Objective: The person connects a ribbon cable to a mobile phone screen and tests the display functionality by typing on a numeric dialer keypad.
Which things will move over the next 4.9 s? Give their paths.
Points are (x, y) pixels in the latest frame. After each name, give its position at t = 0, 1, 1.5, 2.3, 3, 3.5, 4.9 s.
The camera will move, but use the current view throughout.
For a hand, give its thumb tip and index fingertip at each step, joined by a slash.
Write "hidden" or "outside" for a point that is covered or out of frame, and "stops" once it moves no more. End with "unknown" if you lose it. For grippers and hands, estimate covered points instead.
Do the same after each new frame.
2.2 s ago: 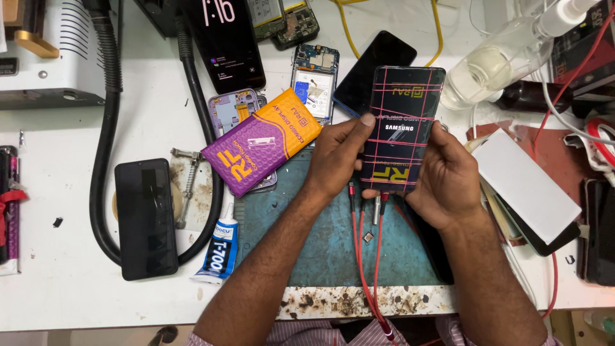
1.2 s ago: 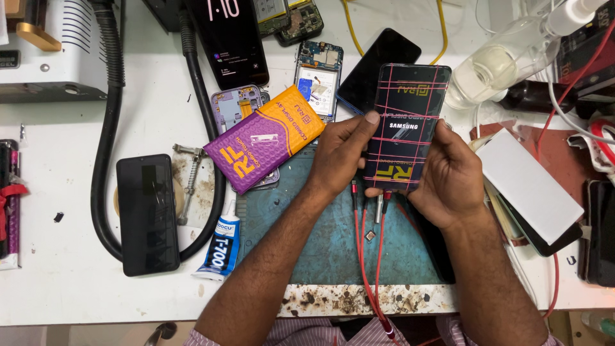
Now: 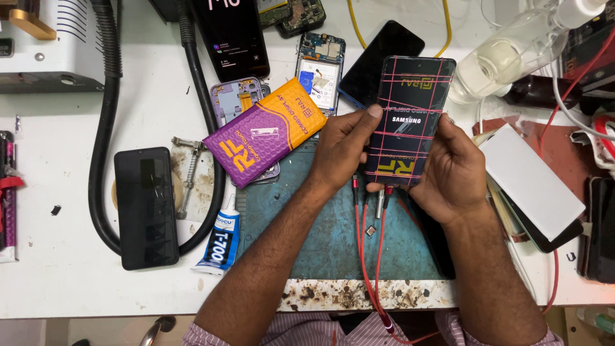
Samsung phone wrapped in pink rubber bands: (408, 122) (409, 121) (401, 126) (394, 134) (389, 129) (378, 129) (385, 126)
left hand: (375, 110)/(387, 138) (374, 112)/(382, 141) (402, 164)/(396, 133) (392, 152)/(392, 131) (378, 140)/(386, 129) (373, 155)/(371, 126) (372, 165)/(373, 111)
right hand: (446, 116)/(392, 110) (445, 115)/(392, 110) (441, 124)/(404, 121) (430, 136)/(384, 137) (426, 131)/(390, 122) (409, 126)/(366, 121) (422, 126)/(369, 130)

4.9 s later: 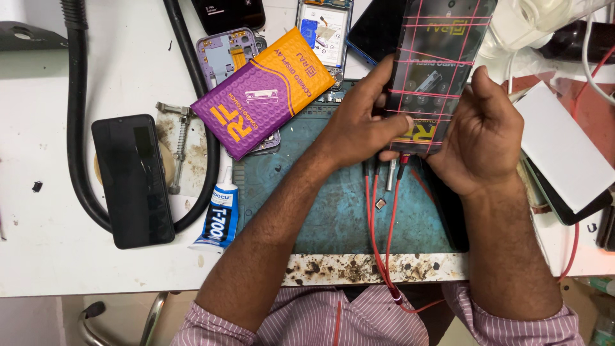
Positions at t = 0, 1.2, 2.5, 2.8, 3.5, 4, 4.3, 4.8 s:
Samsung phone wrapped in pink rubber bands: (434, 71) (427, 75) (428, 72) (427, 72) (423, 73) (420, 75) stops
left hand: (412, 121)/(418, 52) (411, 97)/(417, 72) (406, 122)/(415, 65) (404, 124)/(417, 58) (405, 116)/(413, 58) (402, 119)/(410, 61) (400, 113)/(411, 56) (399, 112)/(407, 50)
right hand: (486, 71)/(414, 76) (430, 99)/(417, 78) (434, 114)/(421, 78) (428, 126)/(413, 81) (426, 145)/(409, 76) (429, 145)/(409, 77) (443, 127)/(407, 76) (417, 144)/(406, 76)

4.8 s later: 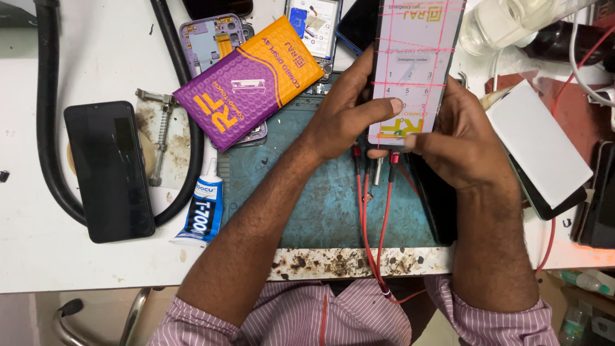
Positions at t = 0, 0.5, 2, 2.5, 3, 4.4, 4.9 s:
Samsung phone wrapped in pink rubber bands: (412, 69) (415, 72) (426, 68) (424, 72) (437, 76) (423, 71) (417, 69)
left hand: (395, 107)/(403, 44) (396, 108)/(405, 42) (404, 107)/(425, 51) (412, 96)/(425, 65) (419, 110)/(425, 81) (399, 129)/(415, 52) (397, 118)/(411, 45)
right hand: (412, 140)/(402, 71) (409, 138)/(403, 76) (425, 140)/(412, 75) (433, 136)/(412, 78) (445, 86)/(418, 78) (436, 136)/(409, 81) (428, 147)/(407, 74)

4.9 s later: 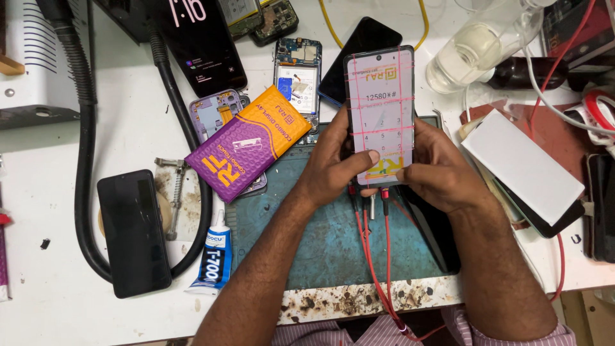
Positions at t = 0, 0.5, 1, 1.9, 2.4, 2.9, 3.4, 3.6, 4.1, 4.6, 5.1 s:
Samsung phone wrapped in pink rubber bands: (381, 116) (383, 117) (381, 117) (383, 116) (381, 115) (378, 118) (379, 119) (381, 119) (378, 125) (369, 127) (359, 121)
left hand: (372, 157)/(373, 99) (372, 159)/(375, 100) (372, 155)/(375, 103) (379, 146)/(378, 113) (389, 170)/(376, 104) (373, 139)/(374, 103) (378, 140)/(378, 101) (376, 140)/(379, 104) (345, 131)/(374, 111) (355, 145)/(378, 112) (349, 136)/(368, 103)
right hand: (405, 177)/(376, 121) (406, 179)/(377, 120) (417, 168)/(379, 119) (390, 165)/(377, 129) (435, 109)/(379, 117) (422, 108)/(370, 115) (429, 106)/(368, 118) (449, 100)/(365, 122) (458, 98)/(367, 135) (444, 107)/(382, 137) (412, 158)/(380, 146)

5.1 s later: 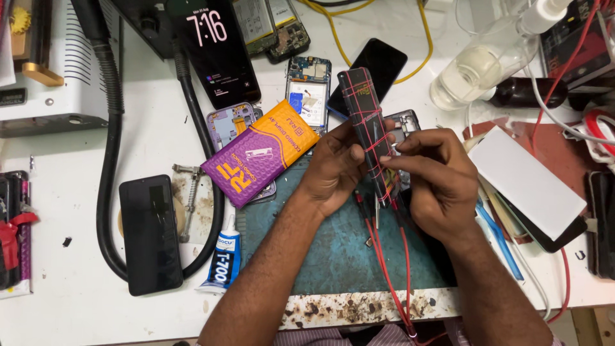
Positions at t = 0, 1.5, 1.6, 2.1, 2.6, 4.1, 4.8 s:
Samsung phone wrapped in pink rubber bands: (369, 135) (374, 139) (372, 137) (364, 131) (370, 133) (349, 121) (358, 120)
left hand: (360, 148)/(378, 117) (366, 148)/(379, 129) (362, 143)/(377, 127) (349, 133)/(374, 128) (364, 140)/(375, 121) (313, 109)/(362, 111) (324, 107)/(372, 108)
right hand: (419, 170)/(389, 159) (412, 171)/(379, 139) (412, 172)/(384, 141) (410, 168)/(380, 159) (410, 168)/(386, 162) (403, 163)/(408, 168) outside

